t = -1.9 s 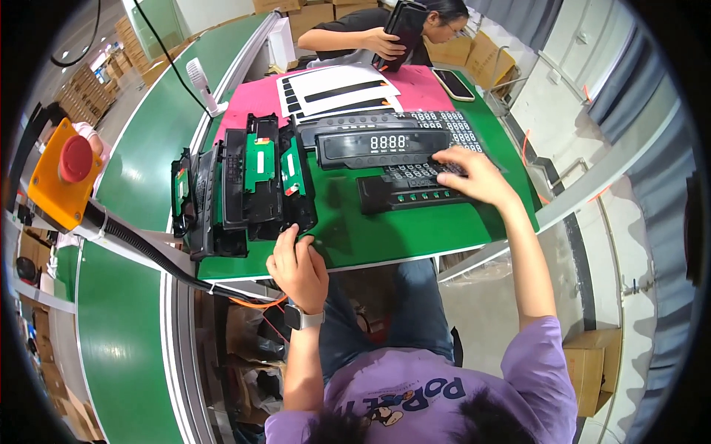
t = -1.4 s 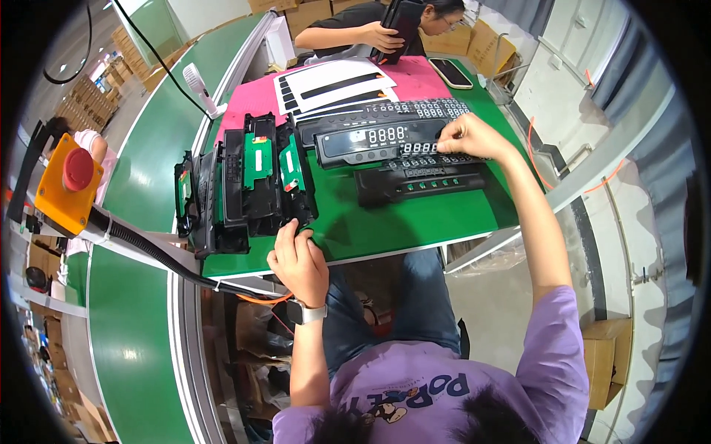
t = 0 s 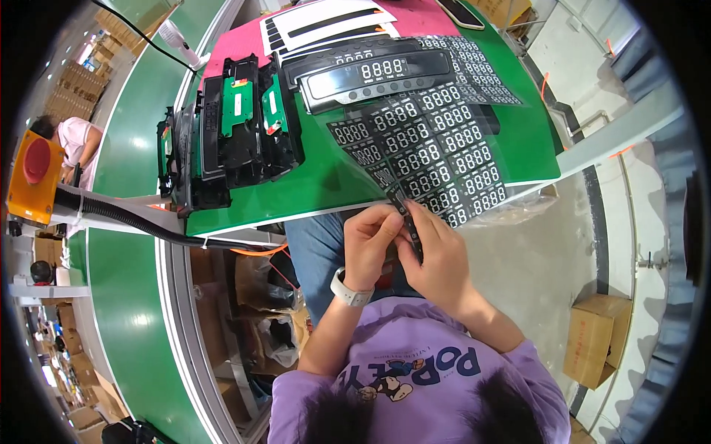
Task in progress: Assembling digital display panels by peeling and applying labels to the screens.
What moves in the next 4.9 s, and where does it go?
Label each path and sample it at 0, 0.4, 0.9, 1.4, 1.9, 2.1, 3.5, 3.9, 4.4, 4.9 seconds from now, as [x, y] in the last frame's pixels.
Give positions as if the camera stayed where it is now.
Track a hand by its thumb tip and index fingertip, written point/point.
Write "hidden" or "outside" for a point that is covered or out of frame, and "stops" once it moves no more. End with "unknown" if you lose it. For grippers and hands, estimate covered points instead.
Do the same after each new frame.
clear sheet of digit labels: [422, 153] [420, 152] [413, 152] [430, 150] [477, 127] [508, 119] [497, 118] stops
black 8888 digit label: hidden hidden hidden [419, 259] [540, 218] [546, 226] [316, 252] [312, 280] stops
black 8888 digit label: hidden hidden hidden hidden [543, 196] [553, 207] [244, 238] [252, 265] [251, 260] [254, 268]
black display panel: hidden hidden hidden hidden hidden hidden hidden hidden [260, 90] [292, 89]
black display panel: [239, 113] [239, 113] [239, 113] [239, 113] [239, 113] [239, 113] [239, 113] [243, 94] hidden hidden
left hand: [398, 215]/[405, 224] [413, 215]/[416, 217] [406, 219]/[413, 226] [390, 229]/[399, 239] [404, 148]/[410, 145] [458, 124]/[448, 118] [303, 235]/[266, 220] [300, 267]/[270, 253] [295, 262]/[265, 247] [299, 270]/[268, 254]
right hand: [398, 240]/[408, 203] [422, 229]/[418, 206] [413, 231]/[410, 211] [422, 206]/[423, 212] [569, 204]/[548, 212] [572, 220]/[553, 226] [335, 224]/[328, 194] [234, 134]/[254, 98] [269, 127]/[300, 98] [306, 117]/[316, 97]

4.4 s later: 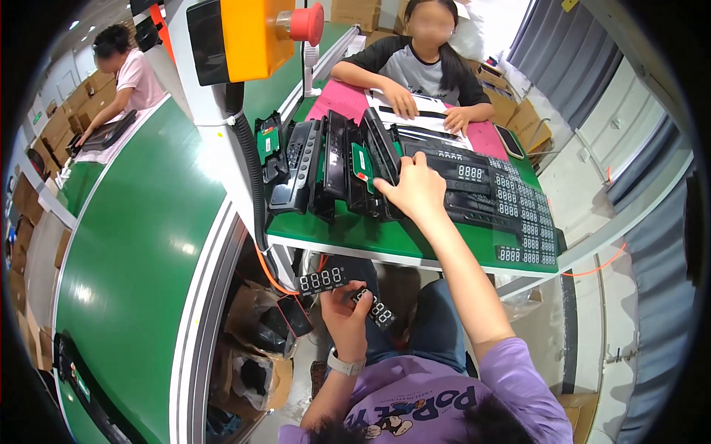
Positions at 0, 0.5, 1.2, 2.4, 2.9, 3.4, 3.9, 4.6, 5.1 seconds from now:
black 8888 digit label: [375, 309] [370, 315] [396, 310] [400, 304] [400, 305] [398, 307] [408, 298] [456, 272] [456, 239]
black 8888 digit label: [323, 280] [318, 290] [349, 274] [371, 259] [369, 260] [363, 262] [368, 252] [400, 244] [406, 199]
black display panel: [381, 147] [409, 159] [440, 225] [477, 247] [465, 249] [440, 233] [445, 240] [467, 235] [463, 240]
black display panel: hidden hidden [444, 241] [404, 227] [404, 227] hidden hidden hidden hidden
left hand: [369, 294]/[343, 273] [364, 303]/[337, 281] [391, 296]/[370, 274] [405, 289]/[376, 254] [403, 288]/[376, 253] [399, 290]/[371, 255] [409, 283]/[381, 244] [445, 263]/[415, 230] [426, 216]/[423, 212]
right hand: [380, 178]/[407, 168] [417, 184]/[421, 172] [483, 241]/[484, 220] [456, 288]/[457, 287] [500, 268]/[493, 230] [471, 264]/[474, 227] [478, 264]/[479, 233] [463, 288]/[465, 285] [472, 248]/[474, 244]

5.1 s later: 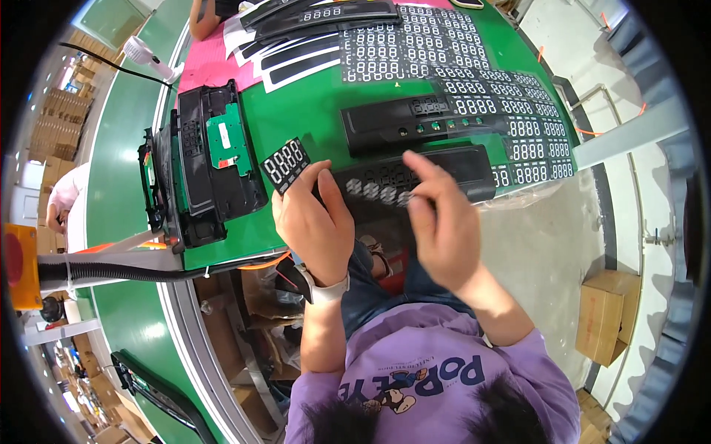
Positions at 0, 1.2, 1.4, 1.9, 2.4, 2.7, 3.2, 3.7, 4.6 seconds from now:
black 8888 digit label: [380, 193] [398, 193] [401, 193] [398, 194] [396, 191] stops
black 8888 digit label: [286, 164] [265, 220] [266, 219] [265, 225] [268, 220] [265, 219] [264, 215] [265, 218] [258, 224]
black display panel: [402, 178] [384, 191] [386, 191] [388, 193] stops
left hand: [327, 171]/[321, 166] [311, 187]/[270, 182] [311, 187]/[271, 181] [325, 187]/[297, 174] [363, 186]/[308, 170] [369, 190]/[289, 179] [370, 190]/[286, 181] [375, 194]/[300, 172] [362, 195]/[282, 174]
right hand: [413, 198]/[415, 190] [436, 187]/[436, 186] [438, 187]/[437, 186] [435, 189]/[436, 188] [431, 190]/[434, 186] [430, 190]/[434, 188] [429, 182]/[432, 185] [422, 191]/[432, 196] [423, 177]/[430, 180]

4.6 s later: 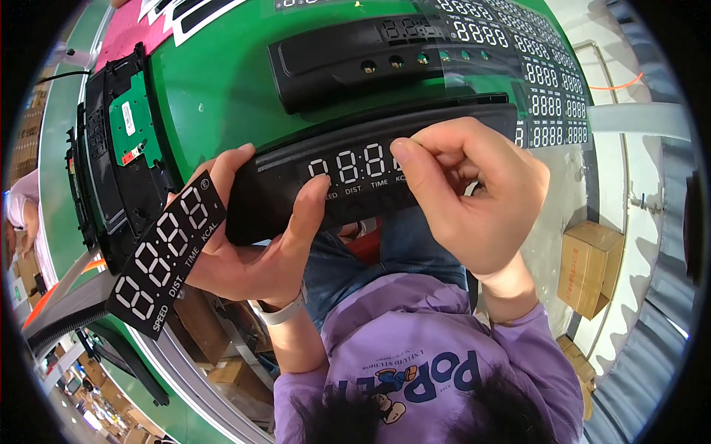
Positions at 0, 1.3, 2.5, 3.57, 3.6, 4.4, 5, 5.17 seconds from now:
black 8888 digit label: [355, 170] [352, 170] [349, 145] hidden hidden hidden hidden hidden
black 8888 digit label: [167, 253] [168, 245] [168, 190] [180, 155] [184, 146] [324, 257] [389, 143] [372, 164]
black display panel: [355, 174] [355, 175] [362, 152] outside outside outside outside hidden
black display panel: hidden hidden hidden [331, 159] [324, 158] [340, 168] [357, 168] [344, 179]
left hand: [313, 169]/[184, 169] [323, 174]/[186, 181] [261, 154]/[213, 152] [254, 158]/[209, 142] [260, 157]/[216, 138] [374, 273]/[365, 209] [321, 212]/[260, 141] [310, 220]/[257, 155]
right hand: [406, 142]/[418, 147] [398, 149]/[425, 164] [445, 163]/[469, 111] [379, 135]/[363, 96] [372, 153]/[347, 110] [401, 234]/[394, 220] [449, 115]/[451, 114] [428, 136]/[432, 128]

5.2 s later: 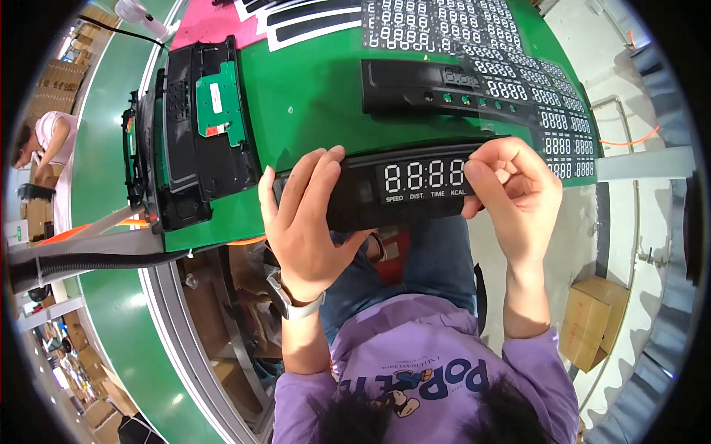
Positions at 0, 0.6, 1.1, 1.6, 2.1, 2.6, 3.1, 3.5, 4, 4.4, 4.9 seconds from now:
black 8888 digit label: [425, 180] [423, 190] [422, 190] [413, 187] [408, 186] [403, 183] [404, 183] [402, 178] [405, 166] [402, 150] [305, 53]
black display panel: [402, 189] [396, 188] [396, 186] [397, 187] [397, 189] [394, 187] [397, 188] [398, 184] [401, 176] [398, 169] [318, 46]
left hand: [359, 223]/[339, 156] [369, 220]/[336, 157] [364, 221]/[344, 168] [359, 209]/[380, 187] [360, 208]/[378, 185] [361, 211]/[375, 185] [361, 214]/[378, 188] [358, 224]/[375, 185] [368, 220]/[363, 177] [364, 212]/[362, 160] [295, 68]/[285, 56]
right hand: [467, 166]/[471, 160] [460, 175]/[466, 171] [459, 176]/[467, 170] [451, 176]/[461, 167] [446, 168]/[455, 168] [442, 162]/[448, 164] [441, 174]/[452, 167] [443, 151]/[455, 119] [469, 167]/[479, 143] [473, 193]/[472, 136] [515, 175]/[532, 145]

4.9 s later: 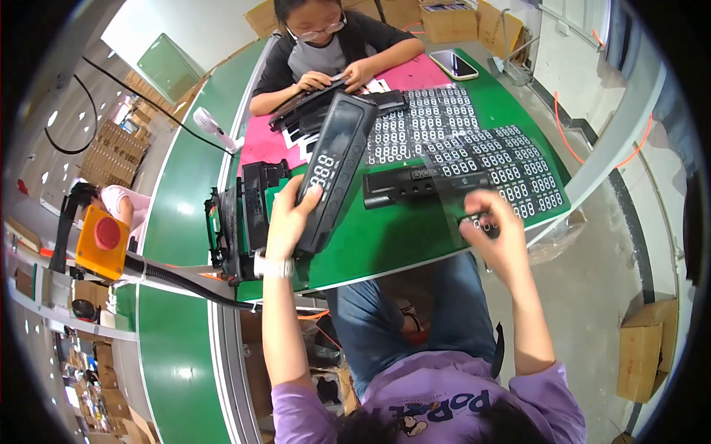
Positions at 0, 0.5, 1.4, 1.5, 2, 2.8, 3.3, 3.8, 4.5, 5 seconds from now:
black 8888 digit label: [323, 178] [341, 156] stops
black display panel: [331, 172] [344, 164] stops
black display panel: [253, 205] [253, 205] [253, 205] [255, 211] [242, 193] [401, 267] [368, 263] [358, 255] [357, 260] [375, 254]
black display panel: hidden hidden hidden hidden [258, 200] [382, 233] [354, 237] hidden hidden hidden
left hand: [320, 187]/[315, 179] [322, 169]/[299, 162] [257, 238]/[237, 245] [263, 237]/[244, 247] [257, 230]/[236, 226] [351, 272]/[349, 245] [332, 292]/[305, 241] [337, 289]/[314, 248] [337, 294]/[312, 251] [337, 294]/[310, 261]
right hand: [464, 226]/[471, 200] [444, 288]/[445, 273] [426, 331]/[424, 322] [421, 332]/[417, 323] [417, 335]/[416, 329] [426, 286]/[414, 239] [423, 271]/[400, 226] [402, 259]/[377, 222] [390, 277]/[368, 233] [443, 269]/[439, 231]

